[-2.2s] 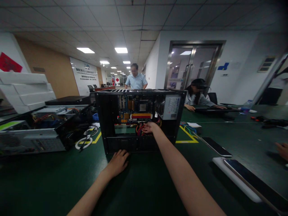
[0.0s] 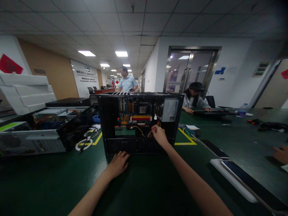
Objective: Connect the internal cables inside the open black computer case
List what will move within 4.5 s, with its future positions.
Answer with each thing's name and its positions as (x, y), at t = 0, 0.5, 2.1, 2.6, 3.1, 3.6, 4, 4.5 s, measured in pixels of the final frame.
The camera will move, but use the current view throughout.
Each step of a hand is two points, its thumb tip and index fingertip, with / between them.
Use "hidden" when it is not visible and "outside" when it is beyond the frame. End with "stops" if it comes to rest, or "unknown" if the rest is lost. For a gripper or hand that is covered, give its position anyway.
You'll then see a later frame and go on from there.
multicolored power cable bundle with connector: (151, 132) (152, 131) hidden hidden (141, 135) (140, 132) stops
right hand: (154, 131)/(151, 130) (160, 146)/(155, 141) unknown

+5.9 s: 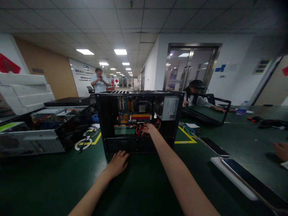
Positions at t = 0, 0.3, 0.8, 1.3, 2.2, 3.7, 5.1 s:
multicolored power cable bundle with connector: (140, 130) (142, 130) (150, 130) (152, 129) (152, 129) hidden (140, 131)
right hand: (144, 125)/(144, 124) (144, 125)/(144, 124) (150, 125)/(149, 124) (160, 141)/(155, 136) (146, 132)/(144, 132) unknown

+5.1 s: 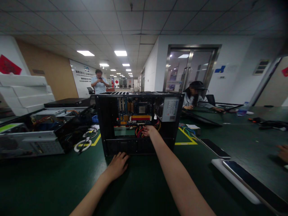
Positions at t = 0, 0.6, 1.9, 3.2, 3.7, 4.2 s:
multicolored power cable bundle with connector: (140, 132) (140, 132) (140, 131) (148, 130) (152, 132) (152, 131)
right hand: (143, 127)/(143, 127) (143, 127)/(143, 127) (144, 126)/(143, 126) (148, 126)/(145, 125) (153, 143)/(147, 138) (152, 140)/(147, 136)

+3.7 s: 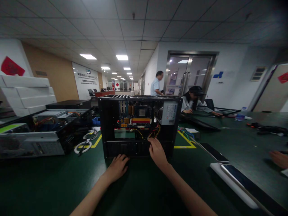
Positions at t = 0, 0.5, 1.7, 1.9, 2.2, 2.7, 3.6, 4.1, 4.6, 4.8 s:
multicolored power cable bundle with connector: (152, 134) (151, 134) (141, 137) (141, 137) (141, 137) (140, 137) (140, 134) stops
right hand: (152, 146)/(147, 141) (151, 143)/(147, 139) (138, 141)/(136, 139) (138, 142)/(136, 142) (138, 143)/(137, 143) (137, 138)/(137, 139) (144, 130)/(144, 130) stops

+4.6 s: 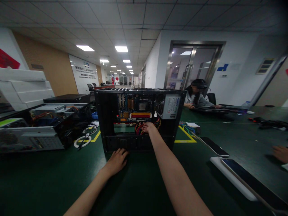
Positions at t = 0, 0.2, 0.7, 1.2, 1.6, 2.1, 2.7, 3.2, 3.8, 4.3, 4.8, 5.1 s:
multicolored power cable bundle with connector: (139, 128) (138, 128) (139, 128) (139, 128) (141, 129) (147, 129) (152, 128) (152, 128) (152, 128) (143, 131) (142, 132) (142, 133)
right hand: (144, 124)/(144, 123) (144, 124)/(143, 123) (143, 122)/(143, 122) (144, 122)/(143, 123) (140, 125)/(141, 124) (143, 123)/(143, 122) (149, 146)/(144, 144) (147, 161)/(142, 160) (142, 125)/(139, 125) (138, 133)/(137, 133) (137, 138)/(137, 138) (137, 139)/(137, 140)

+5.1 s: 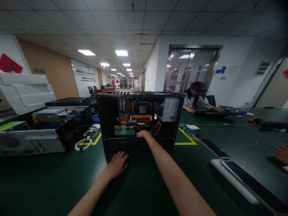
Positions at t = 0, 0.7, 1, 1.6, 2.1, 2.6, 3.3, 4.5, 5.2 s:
multicolored power cable bundle with connector: (142, 135) (141, 134) (140, 131) (139, 131) (140, 131) (140, 130) (140, 131) (148, 131) (151, 133)
right hand: (138, 141)/(138, 142) (139, 136)/(139, 137) (142, 129)/(141, 128) (144, 128)/(144, 127) (144, 127)/(143, 127) (144, 127)/(143, 126) (144, 125)/(143, 126) (143, 125)/(143, 124) (147, 143)/(144, 142)

